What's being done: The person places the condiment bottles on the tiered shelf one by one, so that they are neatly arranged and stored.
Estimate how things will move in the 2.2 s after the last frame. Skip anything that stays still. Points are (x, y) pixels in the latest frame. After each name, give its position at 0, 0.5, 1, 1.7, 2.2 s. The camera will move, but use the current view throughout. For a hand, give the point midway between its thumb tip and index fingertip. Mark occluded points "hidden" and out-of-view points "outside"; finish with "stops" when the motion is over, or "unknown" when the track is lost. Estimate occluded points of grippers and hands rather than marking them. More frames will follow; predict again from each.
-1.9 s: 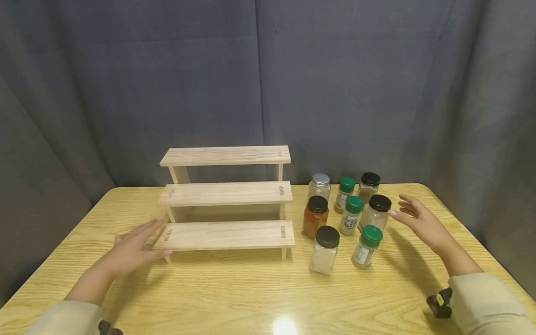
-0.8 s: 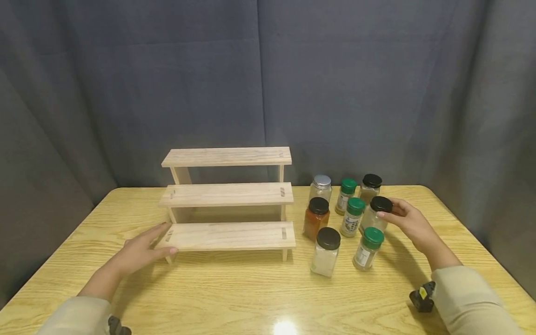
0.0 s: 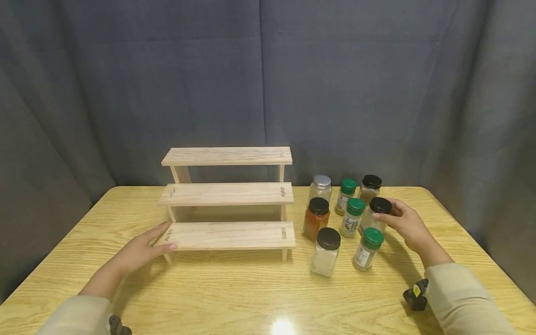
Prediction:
black-lidded glass jar of pale powder: (374, 218) (383, 219) (392, 206) (380, 184) (353, 176)
right hand: (371, 205) (380, 204) (386, 196) (378, 173) (353, 164)

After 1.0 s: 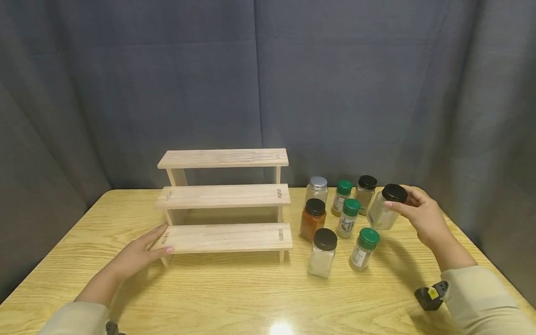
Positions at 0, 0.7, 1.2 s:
black-lidded glass jar of pale powder: (387, 207) (375, 185) (349, 177)
right hand: (381, 196) (373, 174) (348, 165)

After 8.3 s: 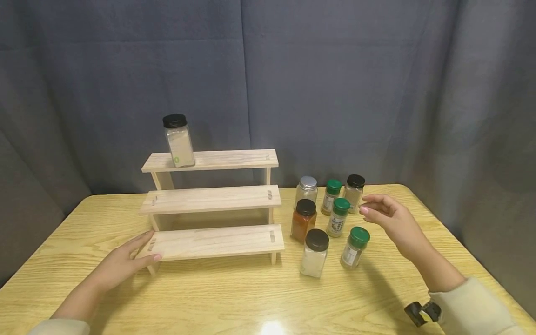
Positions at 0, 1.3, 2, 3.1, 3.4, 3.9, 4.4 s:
green-lidded spice bottle: (354, 248) (355, 248) (357, 241) (331, 204) (315, 197) (292, 190) (272, 179)
right hand: (357, 202) (350, 233) (353, 227) (330, 192) (314, 185) (292, 177) (271, 167)

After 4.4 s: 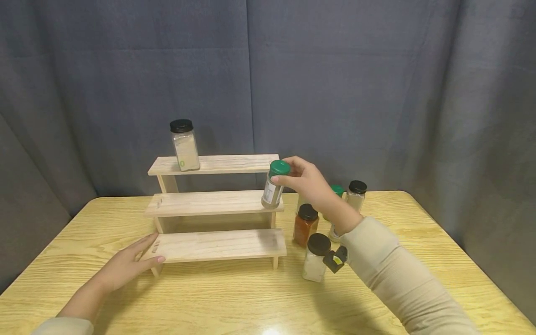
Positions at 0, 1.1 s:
green-lidded spice bottle: (276, 183) (231, 154)
right hand: (274, 172) (233, 142)

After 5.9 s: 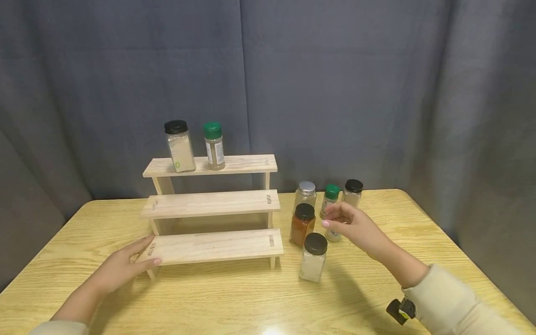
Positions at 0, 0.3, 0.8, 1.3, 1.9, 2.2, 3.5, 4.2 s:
black-lidded glass jar of white powder: (313, 258) (313, 258) (313, 258) (312, 257) (312, 258) (315, 251) (296, 205) (273, 175)
right hand: (321, 216) (317, 228) (312, 242) (311, 245) (311, 245) (314, 238) (298, 193) (275, 165)

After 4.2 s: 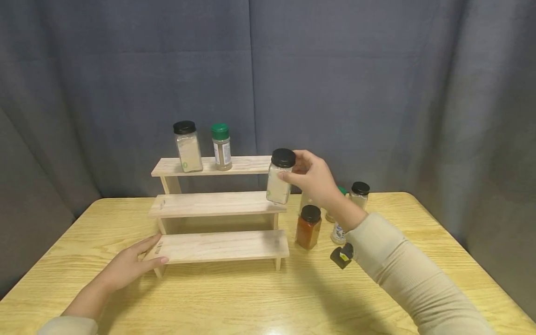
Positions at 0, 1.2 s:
black-lidded glass jar of white powder: (281, 177) (255, 146)
right hand: (282, 166) (256, 136)

